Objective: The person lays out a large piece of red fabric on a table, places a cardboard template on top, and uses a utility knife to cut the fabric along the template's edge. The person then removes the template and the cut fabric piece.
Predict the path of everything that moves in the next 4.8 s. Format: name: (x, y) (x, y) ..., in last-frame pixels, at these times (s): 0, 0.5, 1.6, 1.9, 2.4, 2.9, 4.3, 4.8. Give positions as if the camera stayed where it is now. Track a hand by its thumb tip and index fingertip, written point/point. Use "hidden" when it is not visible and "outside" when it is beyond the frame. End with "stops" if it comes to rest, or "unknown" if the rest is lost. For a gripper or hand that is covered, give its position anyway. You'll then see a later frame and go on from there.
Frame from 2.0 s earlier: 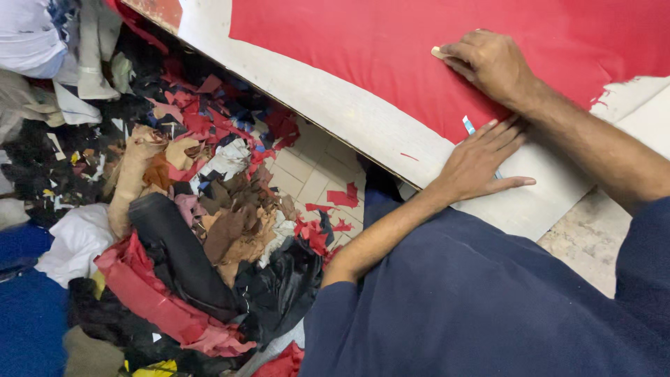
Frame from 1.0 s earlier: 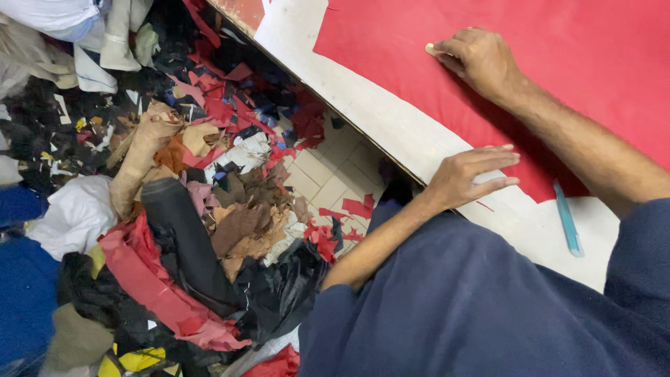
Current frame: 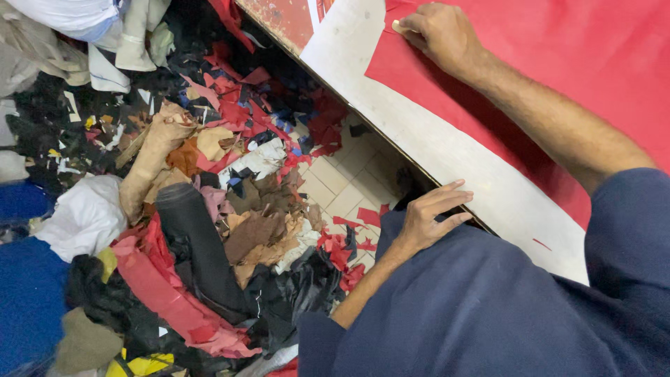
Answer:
large red leather sheet: (586, 63) (586, 63) (612, 68) (589, 53) (561, 46) (546, 48) (582, 46) (597, 37)
pale yellow chalk: (398, 26) (536, 8) hidden hidden hidden hidden hidden outside
light blue utility knife: (639, 253) (639, 253) (649, 256) outside (463, 40) (462, 45) outside outside
left hand: (470, 216)/(469, 198) (456, 200)/(458, 187) (402, 14)/outside outside outside (401, 2)/(391, 2) outside outside
right hand: (403, 33)/(408, 29) (556, 25)/(565, 0) (615, 248)/(623, 242) (647, 183)/(655, 179) (425, 32)/(421, 24) (417, 39)/(417, 30) (603, 155)/(599, 142) (669, 206)/(669, 192)

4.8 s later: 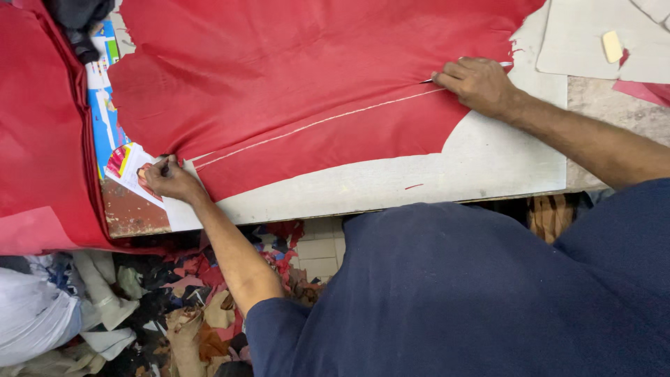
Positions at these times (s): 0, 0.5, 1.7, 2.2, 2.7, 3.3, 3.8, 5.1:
large red leather sheet: (314, 47) (315, 34) (329, 35) (349, 21) (340, 28) (329, 19) (321, 26) (338, 63)
light blue utility knife: (496, 65) (633, 51) (539, 99) (420, 101) (510, 169) (656, 0) hidden hidden
long red strip with chalk line: hidden (359, 132) (403, 103) (380, 106) (404, 173) hidden hidden hidden
left hand: (167, 150)/(161, 152) (167, 148)/(163, 150) (163, 149)/(160, 148) (336, 32)/outside (326, 34)/(288, 0) (215, 145)/(186, 176) (154, 149)/(124, 166) unknown
right hand: (452, 82)/(441, 77) (569, 62)/(559, 54) (521, 112)/(534, 105) (419, 105)/(422, 93) (510, 169)/(499, 165) (633, 19)/(645, 13) (478, 43)/(495, 37) unknown

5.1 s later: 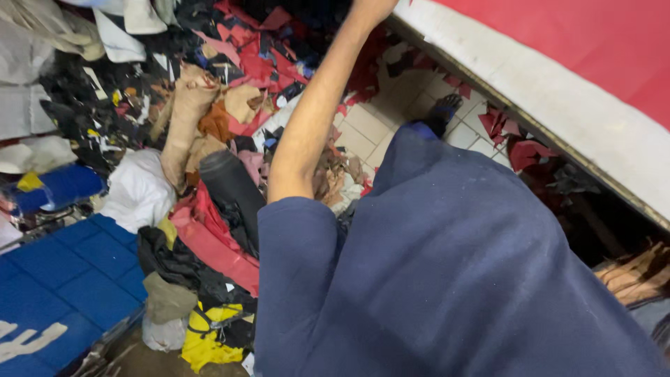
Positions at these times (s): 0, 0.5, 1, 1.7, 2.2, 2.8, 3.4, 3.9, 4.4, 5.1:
large red leather sheet: (597, 37) (597, 37) (597, 37) (597, 37) (597, 37) (597, 37) (597, 37) (597, 37) (597, 37) outside
narrow curved red leather scrap: hidden hidden hidden hidden hidden (366, 81) (572, 33) outside hidden hidden

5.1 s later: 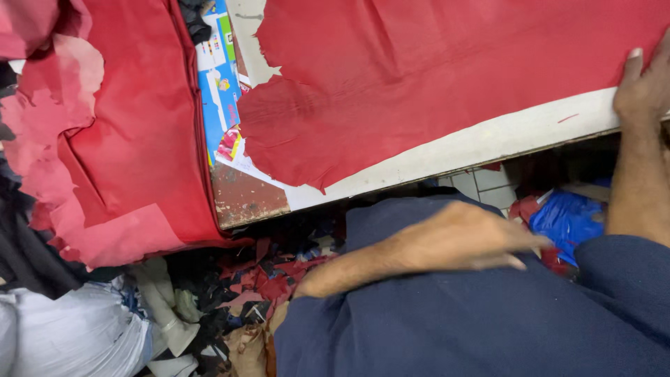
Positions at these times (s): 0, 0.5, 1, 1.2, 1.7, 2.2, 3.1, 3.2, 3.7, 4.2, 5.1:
large red leather sheet: (440, 58) (446, 56) (465, 32) (463, 38) (479, 87) (484, 102) (487, 100) (485, 96) (481, 98) (484, 96) (532, 74)
left hand: (518, 273)/(552, 246) (297, 172)/(276, 175) (289, 158)/(271, 160) (284, 158)/(270, 161) (292, 217)/(282, 217) (313, 218)/(292, 223) (306, 121)/(301, 131) (307, 124)/(302, 133) (307, 130)/(302, 135) (374, 140)/(357, 118) (469, 71)/(427, 63)
right hand: (629, 48)/outside (652, 37)/outside (635, 42)/outside (634, 42)/(657, 24) (640, 146)/(634, 139) (597, 170)/(596, 160) (585, 25)/outside (590, 25)/outside (581, 29)/outside (299, 192)/(285, 148) (563, 15)/outside

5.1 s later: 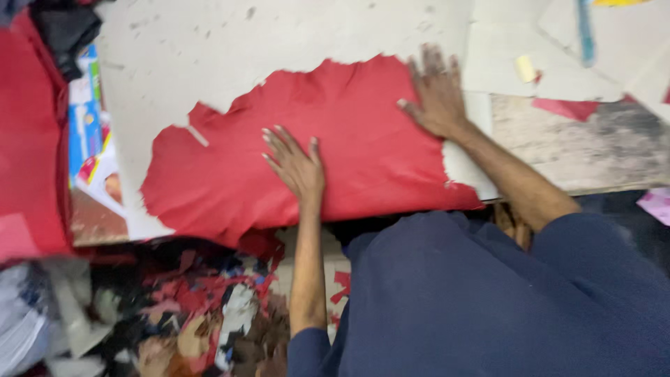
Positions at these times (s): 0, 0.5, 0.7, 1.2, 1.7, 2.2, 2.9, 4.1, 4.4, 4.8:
large red leather sheet: (325, 157) (304, 188) stops
long red strip with chalk line: hidden outside outside (656, 131) (404, 204) (322, 173) (303, 150) (305, 148) (307, 152) (297, 146)
left hand: (316, 137)/(277, 126) (471, 166)/(483, 142) (546, 143)/(578, 118) (574, 194)/(604, 177) (280, 242)/(274, 238) (207, 204)/(200, 207) (187, 173)/(168, 170) (226, 179)/(191, 174) (225, 179)/(192, 175) (241, 181)/(210, 175)
right hand: (397, 103)/(412, 57) outside outside (568, 133)/(603, 110) (531, 178)/(518, 164) (406, 125)/(414, 105) (378, 159)/(377, 138) (369, 190)/(374, 150) (373, 190)/(383, 151) (380, 178)/(390, 146)

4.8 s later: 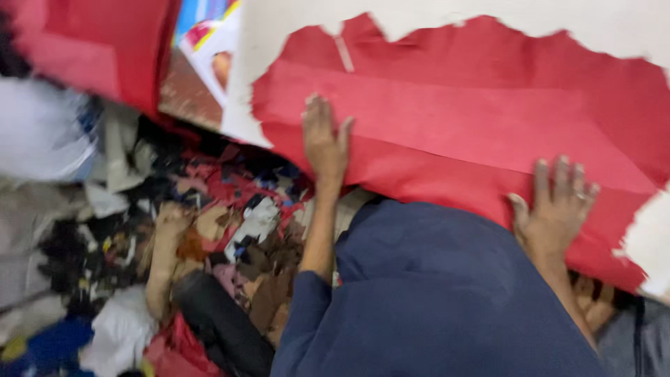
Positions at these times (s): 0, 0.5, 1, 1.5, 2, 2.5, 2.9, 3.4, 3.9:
light blue utility knife: outside outside outside outside outside outside (607, 112) (589, 98) (616, 151)
long red strip with chalk line: (455, 120) (438, 113) (448, 118) (451, 121) (456, 126) (450, 119) (435, 118) stops
left hand: (351, 120)/(323, 99) (352, 114)/(313, 92) (351, 113)/(311, 92) (353, 117)/(319, 93) (562, 127)/(550, 82) (569, 141)/(546, 79) (572, 140)/(556, 78) (557, 143)/(556, 79) (550, 144)/(550, 81)
right hand: (507, 191)/(541, 163) (515, 192)/(545, 161) (514, 188)/(544, 164) (536, 198)/(571, 166) outside outside (582, 105)/(592, 81) (572, 98)/(574, 82) (608, 160)/(604, 146)

